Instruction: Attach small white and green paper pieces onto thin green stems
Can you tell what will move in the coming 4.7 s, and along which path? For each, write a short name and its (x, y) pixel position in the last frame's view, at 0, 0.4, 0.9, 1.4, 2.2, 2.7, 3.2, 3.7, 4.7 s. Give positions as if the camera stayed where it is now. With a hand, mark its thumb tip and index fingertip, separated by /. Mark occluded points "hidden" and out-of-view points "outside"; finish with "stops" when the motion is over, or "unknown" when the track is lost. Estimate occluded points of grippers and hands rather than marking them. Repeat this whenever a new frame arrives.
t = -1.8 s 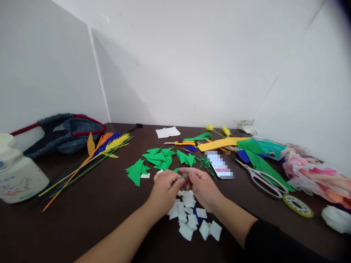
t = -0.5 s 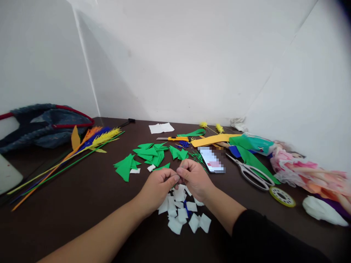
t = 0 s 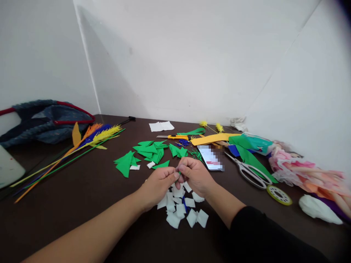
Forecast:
left hand: (180, 173)/(182, 184) (181, 174)/(182, 184) (182, 176)/(184, 186) (180, 179)/(176, 183) (179, 177)/(176, 180) (177, 173)/(176, 179) (177, 175)/(174, 182) (179, 173)/(177, 182) (183, 176)/(183, 183)
right hand: (180, 167)/(182, 171) (182, 165)/(179, 167) (181, 167)/(189, 172) (180, 165)/(190, 172) (176, 163)/(185, 173) (178, 166)/(181, 172) (178, 166)/(188, 176) (180, 167)/(180, 170) (181, 166)/(187, 171)

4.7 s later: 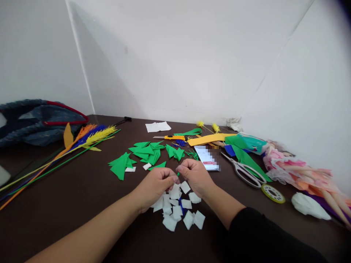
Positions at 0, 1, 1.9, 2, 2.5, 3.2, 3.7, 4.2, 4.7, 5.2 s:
thin green paper-wrapped stem: (178, 175) (175, 172) (176, 174) (177, 173) (178, 173) (177, 174) (179, 175) (170, 172) (171, 176) (167, 172)
left hand: (179, 178)/(179, 185) (172, 175)/(174, 184) (168, 178)/(167, 185) (167, 178)/(166, 185) (178, 178)/(175, 181) (178, 178)/(175, 184) (175, 181)/(171, 186) (168, 178)/(161, 183) (167, 182)/(160, 186) (161, 178)/(154, 182)
right hand: (178, 167)/(183, 173) (177, 164)/(177, 168) (177, 162)/(186, 172) (178, 162)/(187, 172) (179, 160)/(184, 172) (178, 165)/(186, 174) (180, 162)/(188, 175) (177, 167)/(171, 163) (173, 167)/(180, 175) (183, 156)/(189, 167)

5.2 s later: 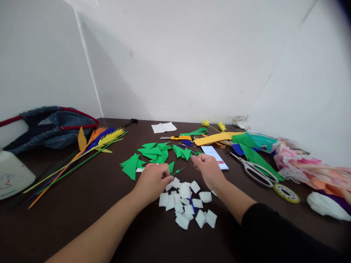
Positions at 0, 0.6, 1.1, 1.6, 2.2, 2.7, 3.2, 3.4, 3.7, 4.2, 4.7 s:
small white paper piece: hidden hidden hidden hidden hidden (169, 186) (176, 182) (173, 172) (175, 166) (177, 168) (172, 168)
left hand: (172, 177)/(165, 182) (174, 178)/(168, 181) (171, 168)/(168, 174) (172, 172)/(170, 177) (160, 172)/(163, 170) (160, 169)/(162, 169) (169, 186)/(170, 186) (171, 175)/(170, 178) (175, 165)/(176, 165) (178, 167)/(176, 171) (174, 167)/(170, 175)
right hand: (192, 156)/(198, 167) (181, 172)/(180, 173) (219, 147)/(216, 151) (188, 176)/(185, 177) (172, 174)/(169, 168) (179, 172)/(177, 172) (175, 187)/(173, 183) (174, 178)/(172, 174) (175, 170)/(173, 166) (179, 166)/(177, 168) (175, 171)/(171, 169)

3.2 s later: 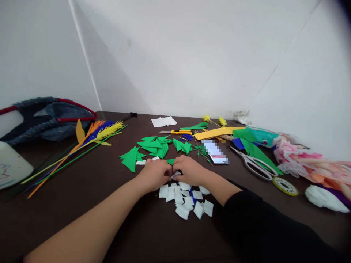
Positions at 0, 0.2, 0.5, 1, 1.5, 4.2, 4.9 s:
small white paper piece: (176, 175) (173, 165) (175, 158) (177, 160) (172, 160) hidden (178, 163)
left hand: (169, 178)/(170, 178) (171, 167)/(170, 170) (175, 157)/(176, 157) (178, 159)/(176, 163) (174, 159)/(170, 167) (176, 163)/(178, 171) (181, 162)/(180, 176)
right hand: (175, 179)/(173, 176) (174, 171)/(172, 166) (175, 162)/(173, 158) (180, 158)/(178, 160) (175, 162)/(171, 161) unknown

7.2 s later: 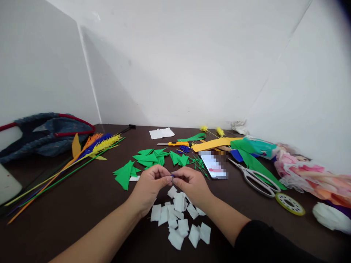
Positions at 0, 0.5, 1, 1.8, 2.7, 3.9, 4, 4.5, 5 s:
left hand: (173, 177)/(169, 177) (171, 174)/(172, 173) (178, 178)/(180, 180) (176, 178)/(174, 171) (169, 177)/(171, 181) (178, 180)/(178, 180) (175, 176)/(175, 178) (174, 174)/(171, 181) (170, 179)/(172, 172)
right hand: (174, 180)/(171, 177) (175, 179)/(170, 182) (178, 182)/(178, 184) (175, 181)/(171, 177) (178, 171)/(186, 182) (177, 169)/(181, 187) (177, 170)/(178, 186) (176, 177)/(173, 179) (190, 166)/(189, 167)

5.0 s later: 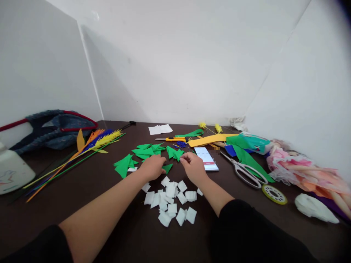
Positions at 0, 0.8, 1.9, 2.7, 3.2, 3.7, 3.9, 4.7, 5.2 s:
green paper triangle: hidden (166, 158) (168, 158) (166, 158) (157, 157) (163, 161) (165, 162) stops
left hand: (165, 170)/(167, 164) (168, 163)/(163, 168) (170, 164)/(164, 168) (166, 163)/(165, 163) (160, 158)/(154, 163) (167, 163)/(165, 166) (169, 167)/(167, 170) (169, 165)/(170, 167) (170, 165)/(171, 171)
right hand: (183, 158)/(181, 159) (173, 164)/(173, 162) (174, 165)/(174, 163) (173, 163)/(173, 163) (174, 167)/(171, 169) (173, 164)/(171, 165) (171, 168)/(170, 169) (174, 166)/(170, 162) (175, 165)/(171, 166)

